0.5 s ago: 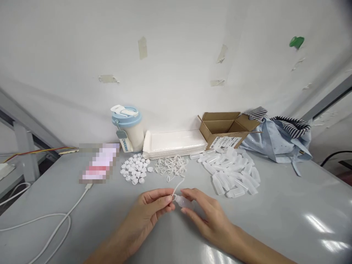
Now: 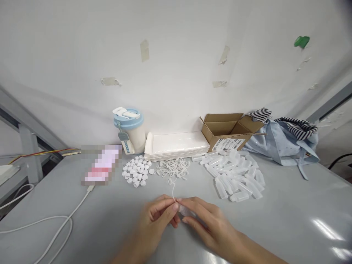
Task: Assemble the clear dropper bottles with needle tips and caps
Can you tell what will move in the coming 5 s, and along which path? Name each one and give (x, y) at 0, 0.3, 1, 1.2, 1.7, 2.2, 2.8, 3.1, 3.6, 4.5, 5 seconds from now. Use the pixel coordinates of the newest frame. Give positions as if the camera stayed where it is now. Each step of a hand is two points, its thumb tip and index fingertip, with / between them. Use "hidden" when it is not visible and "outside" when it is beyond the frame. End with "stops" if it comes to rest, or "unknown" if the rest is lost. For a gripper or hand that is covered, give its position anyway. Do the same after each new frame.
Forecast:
clear dropper bottle: (186, 211) (187, 215) (186, 213) (186, 212) (186, 213) (186, 213) (186, 217) (185, 222) (187, 210) (132, 227) (108, 235)
thin white needle tip: (173, 190) (178, 197) (177, 192) (176, 192) (175, 191) (175, 192) (173, 201) (172, 211) (179, 188) (138, 192) (125, 199)
left hand: (181, 204)/(183, 222) (181, 209)/(183, 223) (182, 211)/(183, 217) (181, 210)/(186, 216) (180, 206)/(180, 216) (182, 208)/(182, 216) (183, 214)/(185, 218) (184, 217)/(184, 223) (179, 219)/(182, 204) (132, 233)/(138, 211) (107, 239)/(118, 216)
right hand: (187, 221)/(175, 201) (187, 223)/(176, 206) (185, 223)/(181, 202) (185, 223)/(180, 205) (184, 224)/(181, 210) (184, 223)/(182, 206) (184, 227)/(181, 208) (183, 233)/(176, 212) (184, 214)/(185, 204) (205, 186)/(203, 183) (206, 180)/(206, 178)

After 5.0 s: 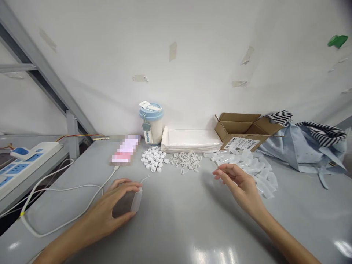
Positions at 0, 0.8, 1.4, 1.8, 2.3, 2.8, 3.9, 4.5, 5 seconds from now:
clear dropper bottle: (231, 183) (231, 183) (231, 183) (232, 184) (227, 179) (209, 192) (204, 200) (203, 195) (207, 198)
thin white needle tip: hidden hidden hidden hidden (182, 177) (184, 174) (192, 185) (200, 175) (203, 173)
left hand: (132, 207)/(140, 191) (130, 207)/(139, 191) (145, 190)/(146, 179) (179, 173)/(185, 172) (173, 176)/(178, 181) (191, 184)/(191, 189) (202, 199)/(202, 197) (193, 190)/(193, 179) (202, 207)/(209, 186)
right hand: (219, 171)/(218, 171) (222, 170)/(221, 170) (226, 168)/(225, 170) (227, 171)/(227, 173) (228, 180)/(229, 182) (205, 194)/(203, 190) (199, 204)/(203, 198) (203, 198)/(196, 186) (207, 195)/(201, 190)

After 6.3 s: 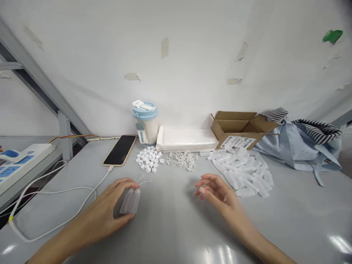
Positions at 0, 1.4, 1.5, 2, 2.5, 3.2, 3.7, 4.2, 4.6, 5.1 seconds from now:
clear dropper bottle: (219, 166) hidden hidden hidden (214, 167) (204, 190) (204, 194) (205, 196) (204, 202) (201, 199)
thin white needle tip: (145, 182) hidden hidden hidden hidden (153, 181) stops
thin white needle tip: hidden hidden hidden (161, 147) (166, 148) (182, 184) (184, 186) (183, 182) (188, 189) (187, 182)
left hand: (129, 210)/(138, 187) (168, 157)/(176, 157) (169, 157)/(175, 159) (166, 147)/(166, 144) (175, 146)/(175, 146) (196, 184)/(194, 191) (192, 192)/(199, 192) (193, 188)/(196, 199) (193, 194)/(197, 201) (193, 190)/(193, 201)
right hand: (203, 187)/(202, 180) (216, 174)/(210, 168) (218, 174)/(211, 169) (222, 172)/(213, 167) (218, 172)/(211, 172) (204, 197)/(200, 188) (201, 197)/(198, 188) (203, 196)/(200, 189) (205, 198)/(200, 191) (200, 207)/(190, 193)

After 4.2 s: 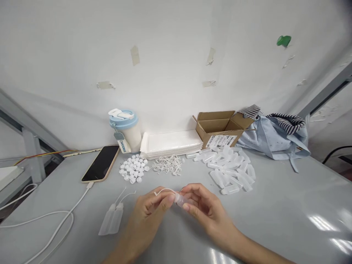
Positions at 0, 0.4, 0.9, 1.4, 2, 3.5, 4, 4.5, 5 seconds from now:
clear dropper bottle: (185, 202) (184, 208) (182, 205) (182, 207) (125, 215) (120, 219) stops
thin white needle tip: (164, 190) (169, 196) (169, 189) (174, 181) (131, 189) (132, 191) hidden hidden hidden
left hand: (174, 195)/(179, 205) (174, 201)/(180, 207) (175, 197)/(176, 208) (178, 216)/(185, 194) (124, 222)/(128, 199) (118, 229)/(128, 200) (149, 171)/(153, 166) (154, 162)/(156, 164) (150, 156)/(150, 160)
right hand: (184, 202)/(182, 194) (185, 204)/(181, 197) (183, 214)/(172, 200) (184, 201)/(178, 196) (184, 199)/(182, 190) (188, 185)/(188, 183) (206, 170)/(204, 170) (214, 171)/(209, 172) (223, 186)/(222, 183)

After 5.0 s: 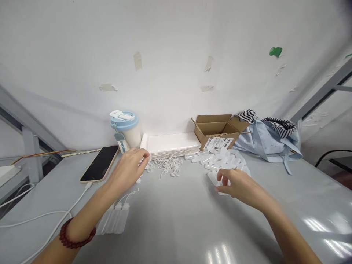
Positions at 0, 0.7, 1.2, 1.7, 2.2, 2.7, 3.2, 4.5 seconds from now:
clear dropper bottle: (224, 191) (223, 192) (190, 200) (181, 213) (182, 213) (182, 209) (180, 215) (177, 205)
thin white needle tip: hidden (147, 177) (158, 188) (171, 194) (171, 192) (177, 184) (178, 194) (182, 186)
left hand: (149, 157)/(149, 161) (149, 179)/(149, 180) (161, 189)/(161, 193) (169, 202)/(177, 205) (169, 217)/(182, 202) (178, 225)/(178, 195) (172, 218)/(179, 206) (173, 220)/(178, 204)
right hand: (219, 187)/(219, 185) (232, 197)/(226, 200) (189, 199)/(185, 199) (174, 206)/(175, 197) (176, 203)/(178, 201) (182, 193)/(180, 198) (175, 213)/(180, 209) (173, 217)/(166, 202)

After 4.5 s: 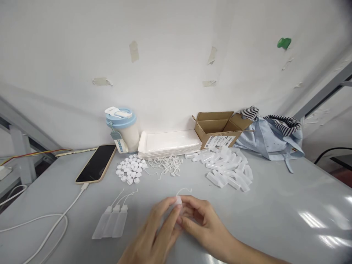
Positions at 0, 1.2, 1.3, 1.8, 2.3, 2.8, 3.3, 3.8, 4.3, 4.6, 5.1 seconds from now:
clear dropper bottle: (179, 209) (130, 220) stops
clear dropper bottle: (215, 180) (215, 180) (215, 180) (214, 180) (214, 180) (209, 181) (192, 182) (190, 187) (188, 195) stops
thin white needle tip: (184, 189) (139, 198) stops
thin white needle tip: hidden hidden hidden hidden hidden hidden (166, 171) (180, 176) (180, 180) (178, 181) (185, 174)
left hand: (175, 223)/(179, 207) (122, 225)/(132, 201) (121, 226)/(131, 200) (122, 230)/(134, 204) (135, 214)/(140, 195) (138, 173)/(148, 176) (171, 179)/(170, 178) (181, 186)/(185, 186) (182, 192)/(183, 190) (182, 191)/(182, 189) (186, 209)/(193, 193)
right hand: (175, 221)/(167, 205) (179, 205)/(174, 195) (181, 202)/(175, 193) (208, 176)/(204, 172) (216, 182)/(211, 178) (209, 182)/(202, 177) (192, 181)/(189, 175) (194, 187)/(200, 191) (188, 200)/(180, 185) (186, 201)/(180, 191) (186, 198)/(187, 190)

